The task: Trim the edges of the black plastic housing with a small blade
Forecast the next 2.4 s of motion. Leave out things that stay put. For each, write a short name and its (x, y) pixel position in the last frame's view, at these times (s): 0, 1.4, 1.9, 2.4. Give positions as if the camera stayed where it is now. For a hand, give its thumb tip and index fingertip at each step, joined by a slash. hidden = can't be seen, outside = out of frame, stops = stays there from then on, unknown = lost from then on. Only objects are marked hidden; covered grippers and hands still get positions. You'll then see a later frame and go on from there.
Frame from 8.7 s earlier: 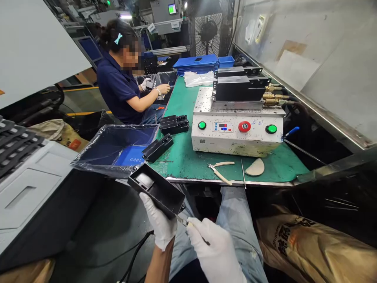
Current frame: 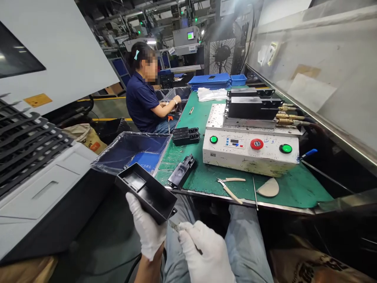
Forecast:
black plastic housing: (146, 193) hidden hidden (187, 238)
small trimming blade: (177, 228) (201, 229) (219, 183) (191, 212)
right hand: (184, 230)/(177, 231) (207, 226)/(210, 231) (221, 185)/(218, 192) (196, 217)/(187, 222)

